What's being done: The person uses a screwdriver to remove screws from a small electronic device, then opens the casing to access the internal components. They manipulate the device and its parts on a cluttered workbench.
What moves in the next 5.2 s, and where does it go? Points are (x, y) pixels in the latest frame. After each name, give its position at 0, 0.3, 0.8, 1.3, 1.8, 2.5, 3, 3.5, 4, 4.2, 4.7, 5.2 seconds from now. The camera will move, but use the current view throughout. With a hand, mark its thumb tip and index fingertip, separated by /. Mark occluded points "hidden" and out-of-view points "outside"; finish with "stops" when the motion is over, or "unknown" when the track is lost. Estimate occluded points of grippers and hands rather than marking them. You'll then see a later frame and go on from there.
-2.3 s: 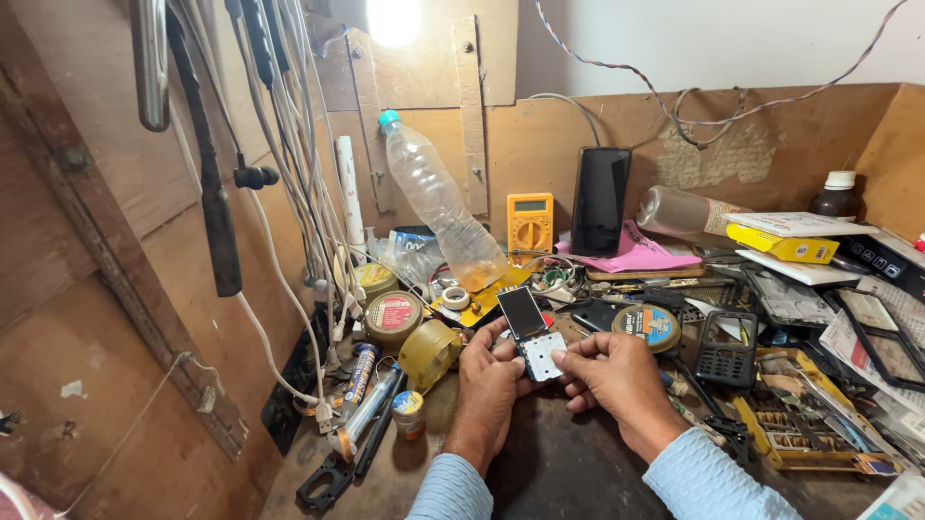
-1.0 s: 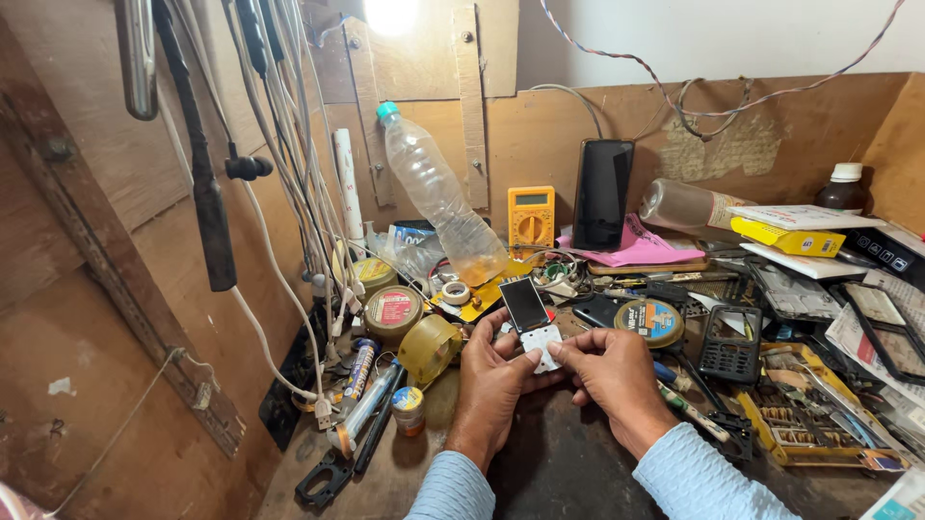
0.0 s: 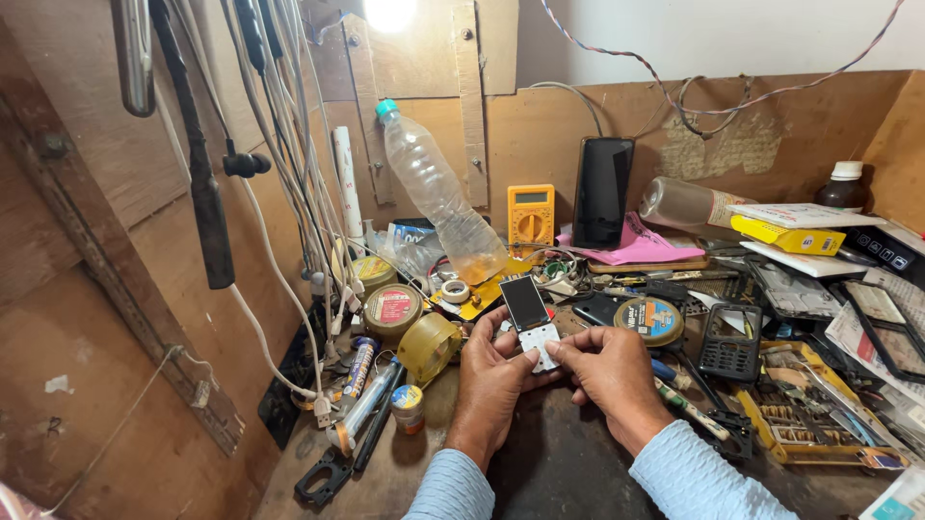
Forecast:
left hand: (536, 351)/(517, 305) (536, 352)/(515, 307) (534, 352)/(515, 305) (535, 350)/(514, 305) (535, 351)/(513, 305) (535, 353)/(515, 306) (535, 352)/(515, 305) (535, 351)/(517, 307) (534, 342)/(538, 331) stops

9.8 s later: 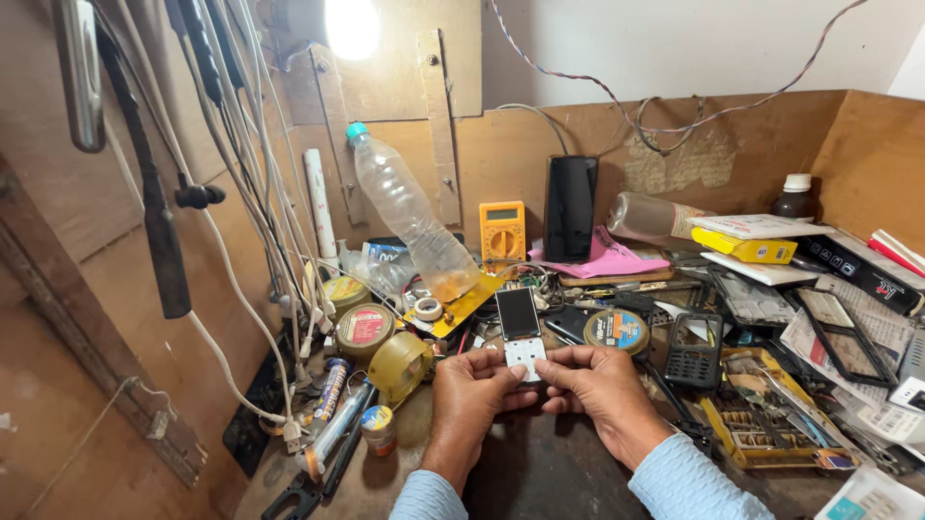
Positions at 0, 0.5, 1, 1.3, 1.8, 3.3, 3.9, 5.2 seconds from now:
opened keypad phone: (520, 337) (518, 341) (518, 343) (517, 343) (517, 343) (517, 341) (506, 331) (496, 350)
left hand: (520, 365)/(522, 355) (514, 354)/(515, 356) (516, 355)/(515, 359) (513, 355)/(511, 358) (514, 355)/(511, 357) (504, 337)/(488, 339) (524, 319)/(489, 315) (480, 334)/(481, 317)
right hand: (542, 365)/(539, 364) (543, 361)/(537, 368) (540, 361)/(539, 368) (537, 360)/(536, 368) (538, 360)/(536, 370) (538, 362)/(533, 366) (527, 365)/(527, 372) (539, 342)/(542, 345)

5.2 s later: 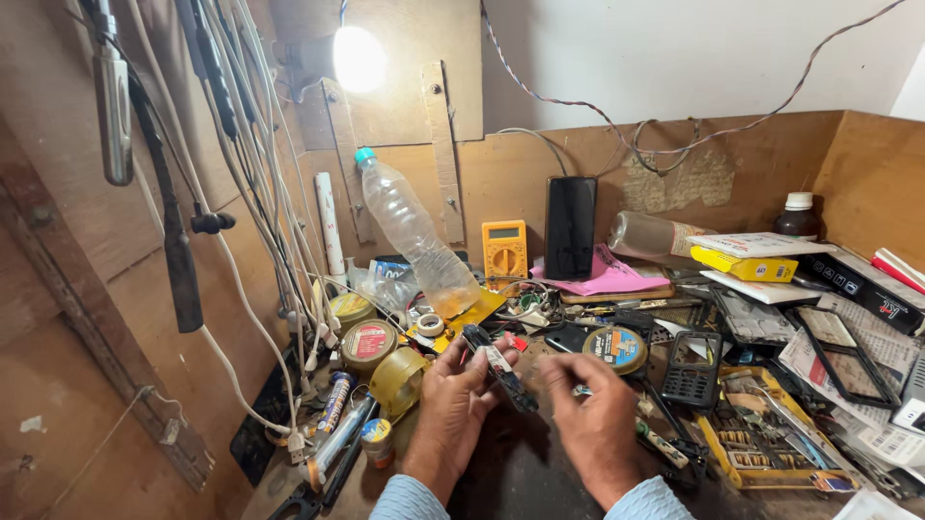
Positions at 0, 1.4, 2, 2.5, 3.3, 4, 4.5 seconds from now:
opened keypad phone: (500, 367) (511, 392) stops
blue-handled screwdriver: hidden (603, 384) (603, 384) (603, 384) (603, 384) (612, 372) (604, 409)
white and green toothbrush: (652, 436) (652, 436) (652, 436) (637, 349) (599, 424) stops
left hand: (483, 351)/(486, 334) (493, 373)/(498, 360) stops
right hand: (541, 359)/(544, 362) (661, 340)/(660, 332) (655, 424)/(678, 415) (657, 364)/(677, 370) (614, 414)/(635, 409) (645, 391)/(670, 392) (647, 379)/(664, 378)

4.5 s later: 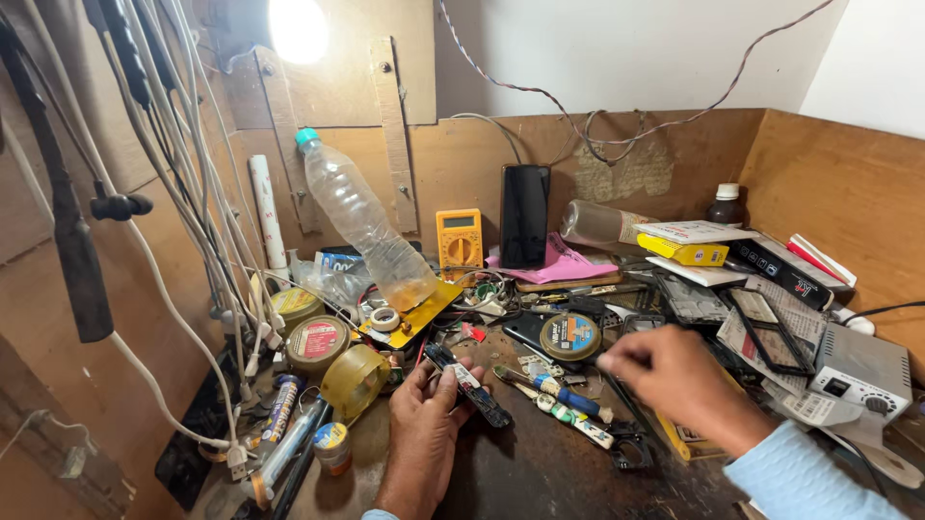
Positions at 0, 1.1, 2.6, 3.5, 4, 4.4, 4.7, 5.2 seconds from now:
opened keypad phone: (468, 384) (461, 384) (471, 390) (471, 405) hidden hidden hidden hidden
translucent yellow round container: (354, 380) (354, 380) (354, 380) (354, 380) (354, 380) (358, 347) (347, 330) (326, 337)
round tin with blue and orange label: (569, 335) (569, 335) (569, 335) (548, 337) (555, 334) stops
left hand: (448, 368)/(455, 355) (443, 368)/(449, 355) (451, 375)/(454, 358) (450, 390)/(448, 374) (447, 373)/(454, 348) (472, 372)/(469, 355) (479, 371)/(473, 355) (483, 381)/(474, 367)
right hand: (597, 361)/(612, 360) (678, 315)/(686, 315) (577, 375)/(585, 368) (554, 357)/(567, 308) (358, 418)/(386, 343) (351, 383)/(378, 302) (341, 361)/(344, 298) (357, 355)/(366, 283)

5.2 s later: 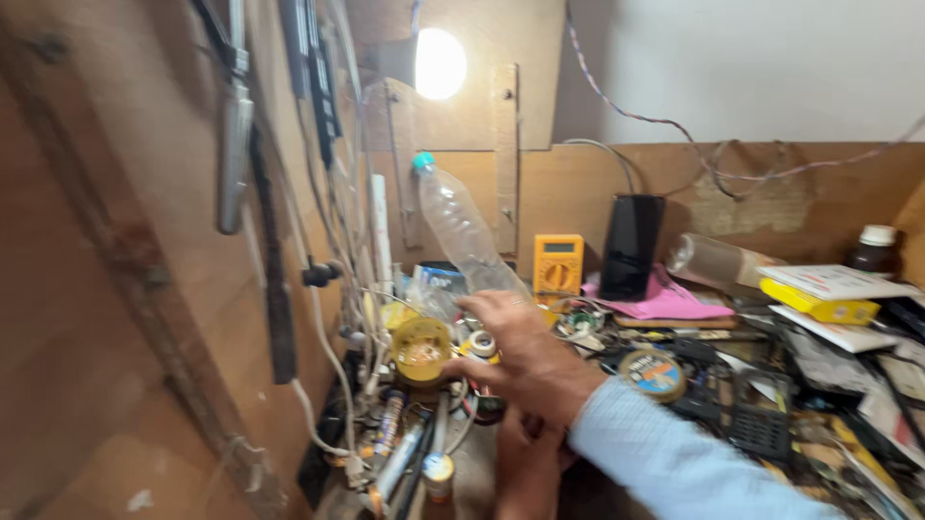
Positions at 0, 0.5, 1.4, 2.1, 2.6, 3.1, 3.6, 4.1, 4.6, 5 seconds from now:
blue-handled screwdriver: (661, 445) (661, 445) (661, 445) (661, 445) (661, 445) (661, 445) (656, 432) (652, 460) (666, 417) (627, 459)
round tin with blue and orange label: (652, 374) (633, 365) (425, 341) stops
left hand: (563, 406)/(553, 389) (549, 400)/(551, 386) (559, 394)/(559, 380) (566, 391)/(556, 362) (549, 399)/(546, 380) (537, 408)/(534, 384) stops
right hand: (450, 372)/(462, 302) (627, 385)/(636, 341) (422, 370)/(407, 318) (408, 353)/(405, 310) (477, 342)/(481, 283) (680, 416)/(679, 405) (668, 455)/(681, 459) (655, 488)/(670, 457) (677, 444)/(691, 453) (633, 478)/(655, 445)

